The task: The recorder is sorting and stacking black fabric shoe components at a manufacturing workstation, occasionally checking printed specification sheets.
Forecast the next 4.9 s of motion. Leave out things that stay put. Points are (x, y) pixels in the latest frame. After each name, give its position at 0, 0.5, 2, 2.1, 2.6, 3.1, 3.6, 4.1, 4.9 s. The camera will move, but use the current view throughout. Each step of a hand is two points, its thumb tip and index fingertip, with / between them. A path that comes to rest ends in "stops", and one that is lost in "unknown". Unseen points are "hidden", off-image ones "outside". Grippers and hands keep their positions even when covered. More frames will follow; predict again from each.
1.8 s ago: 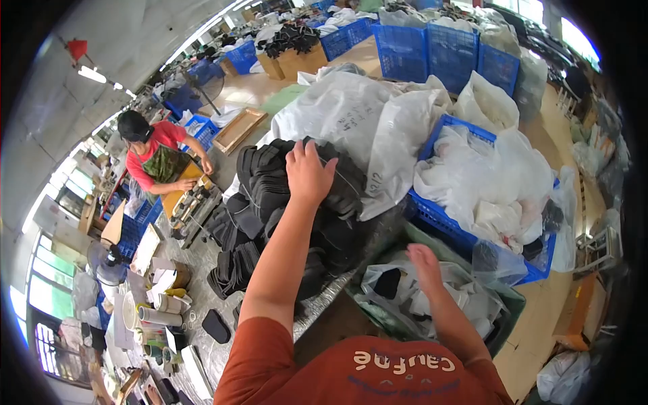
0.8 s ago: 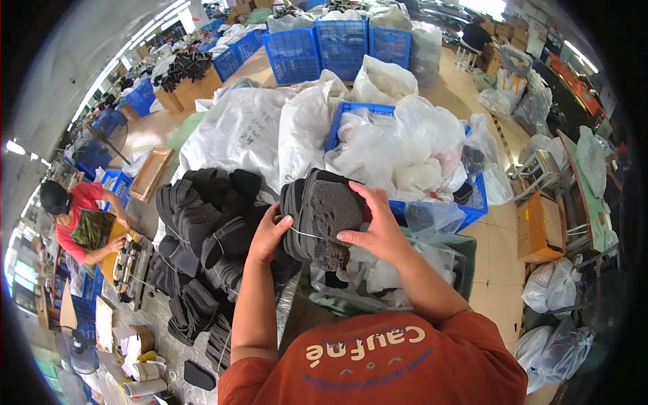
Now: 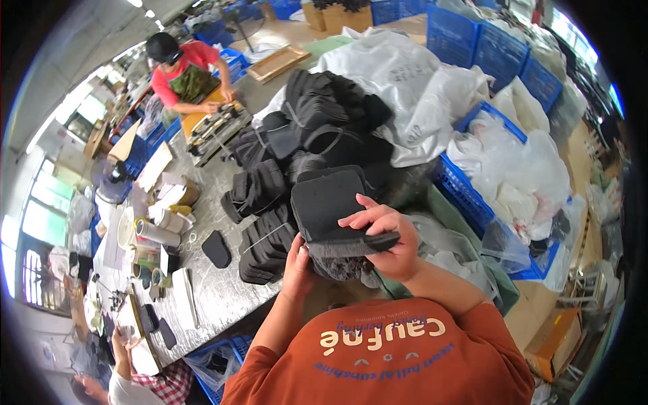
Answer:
string-tied bundle of black fabric pieces: (332, 218) (245, 210) (259, 213) (260, 214) (258, 214) (262, 200) (253, 200) (247, 200) (237, 212)
rough dark gray fabric piece: (349, 251) (242, 230) (261, 198) (261, 199) (262, 202) (270, 197) hidden hidden hidden
left hand: (302, 247)/(310, 227) (221, 214)/(223, 203) (242, 190)/(244, 181) (245, 194)/(244, 182) (248, 197)/(246, 189) (241, 193)/(235, 190) (232, 192)/(231, 187) (225, 194)/(224, 188) (213, 221)/(219, 214)
right hand: (358, 240)/(374, 225) (249, 224)/(244, 214) (271, 187)/(274, 164) (264, 195)/(272, 174) (260, 185)/(264, 179) (299, 176)/(298, 178) (429, 211)/(436, 196) (294, 211)/(295, 210) (254, 209)/(260, 180)

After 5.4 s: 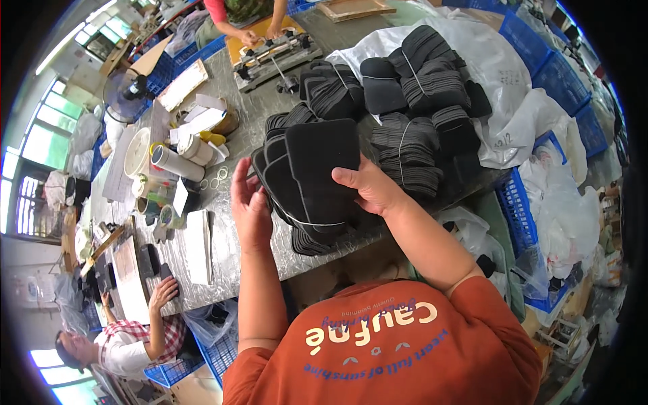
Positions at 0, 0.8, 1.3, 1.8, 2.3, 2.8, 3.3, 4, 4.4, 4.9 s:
string-tied bundle of black fabric pieces: (309, 180) (217, 203) (241, 195) (244, 193) (235, 197) (210, 195) (226, 167) stops
loose stack of black fabric pieces: hidden hidden hidden hidden (268, 180) (255, 195) (264, 222) (265, 224) (269, 222) (268, 218)
left hand: (254, 186)/(245, 164) (209, 221)/(180, 197) (248, 209)/(212, 195) (254, 212)/(219, 196) (236, 225)/(199, 207) (217, 206)/(196, 202) (253, 237)/(249, 227) (257, 245)/(249, 236) (254, 244)/(252, 238) (271, 239)/(263, 237)
right hand: (334, 166)/(325, 146) (256, 199)/(266, 176) (247, 201)/(276, 157) (258, 198)/(279, 158) (270, 186)/(295, 157) (265, 198)/(276, 165) (274, 238)/(267, 193) (272, 221)/(267, 190) (276, 217)/(272, 188) (279, 217)/(273, 188)

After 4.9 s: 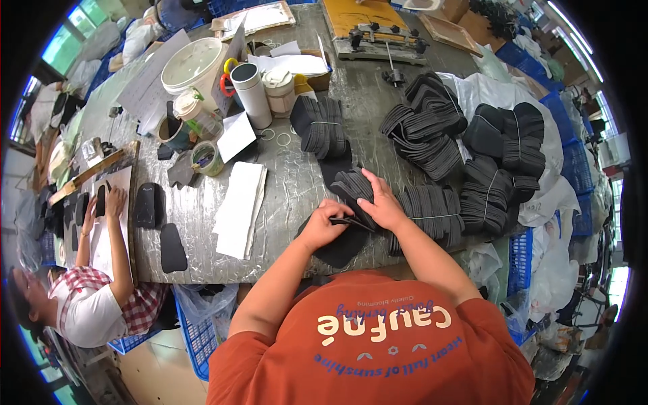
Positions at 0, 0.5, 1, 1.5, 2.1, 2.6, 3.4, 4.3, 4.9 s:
small bunch of black fabric pieces: hidden hidden hidden (338, 186) (333, 206) (297, 196) (405, 222) (483, 299) (486, 297)
left hand: (343, 223)/(336, 219) (336, 189)/(330, 175) (347, 192)/(339, 170) (343, 178)/(343, 172) (313, 179)/(314, 181) (289, 173)/(289, 172) (390, 205)/(398, 184) (370, 202)/(376, 186) (343, 214)/(346, 199)
right hand: (359, 203)/(364, 171) (356, 209)/(359, 177) (364, 198)/(366, 171) (366, 192)/(366, 168) (369, 190)/(376, 164) (358, 205)/(374, 164) (412, 212)/(396, 200) (484, 300)/(481, 299) (380, 216)/(384, 197)

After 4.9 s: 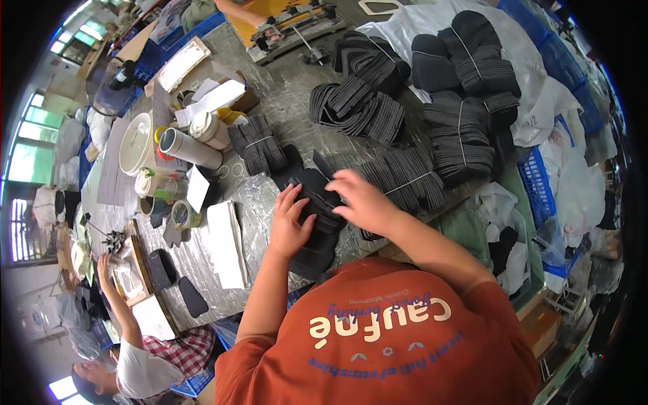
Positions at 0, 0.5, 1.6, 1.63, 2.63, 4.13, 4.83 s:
loose stack of black fabric pieces: (318, 208) (317, 223) (315, 226) (315, 226) (302, 206) (292, 225) (296, 215)
thin bunch of black fabric pieces: hidden (314, 178) (326, 171) (326, 171) (407, 204) hidden hidden
single black fabric piece: (324, 165) (338, 157) stops
left hand: (310, 218)/(306, 203) (312, 213)/(313, 196) (325, 202)/(322, 193) (330, 201)/(326, 192) (387, 196)/(394, 194) (307, 236)/(292, 226) (317, 229)/(296, 215)
right hand: (342, 209)/(337, 189) (334, 196)/(329, 182) (335, 180)/(332, 168) (336, 180)/(332, 167) (403, 205)/(398, 188) (323, 218)/(303, 178) (311, 211)/(316, 172)

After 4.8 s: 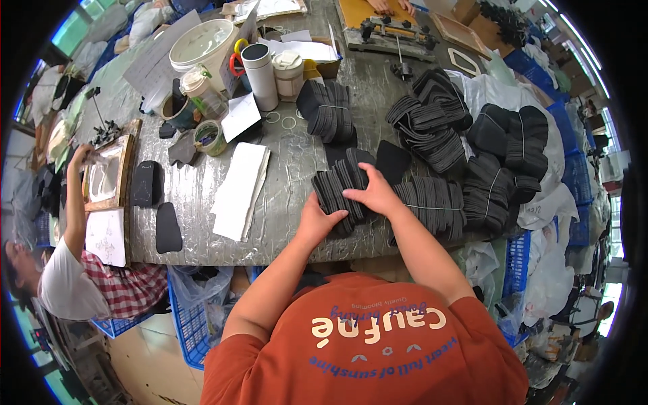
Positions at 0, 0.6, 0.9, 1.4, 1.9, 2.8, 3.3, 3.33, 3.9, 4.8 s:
loose stack of black fabric pieces: (341, 190) (330, 193) (331, 184) (334, 184) (336, 183) (334, 194) (352, 194) (352, 194) (361, 218) (363, 211)
left hand: (343, 214)/(325, 193) (326, 210)/(320, 192) (337, 203)/(323, 185) (327, 194)/(309, 175) (317, 191)/(313, 186) (309, 210)/(310, 204) (349, 217)/(345, 210) (350, 218)/(345, 209) (344, 218)/(341, 199) (360, 186)/(357, 178)
right hand: (345, 195)/(361, 164) (349, 193)/(361, 164) (343, 204)/(358, 166) (352, 197)/(360, 165) (372, 196)/(374, 167) (383, 202)/(384, 192) (362, 216)/(350, 201) (362, 218)/(350, 202) (366, 223)/(374, 201) (367, 215)/(374, 194)

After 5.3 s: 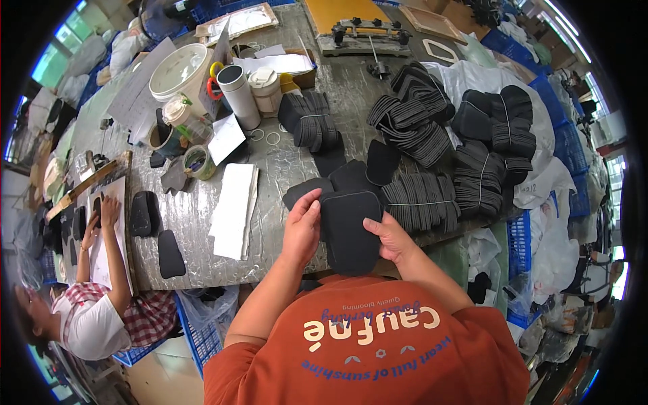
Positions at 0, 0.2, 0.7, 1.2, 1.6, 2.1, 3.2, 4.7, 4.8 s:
loose stack of black fabric pieces: (351, 228) (353, 232) (311, 204) (304, 204) (294, 216) (351, 207) (348, 224) (332, 215) (329, 220)
left hand: (316, 203)/(321, 191) (337, 222)/(330, 195) (295, 201)/(295, 191) (287, 198)/(285, 190) (279, 210)/(274, 202) (347, 216)/(339, 197) (337, 226)/(330, 211) (298, 221)/(300, 213) (288, 210)/(291, 200)
right hand: (361, 225)/(355, 204) (359, 233)/(348, 213) (354, 206)/(352, 182) (355, 198)/(352, 178) (367, 187)/(368, 155) (355, 228)/(364, 193) (356, 231)/(365, 210) (330, 241)/(350, 194) (331, 248)/(340, 199)

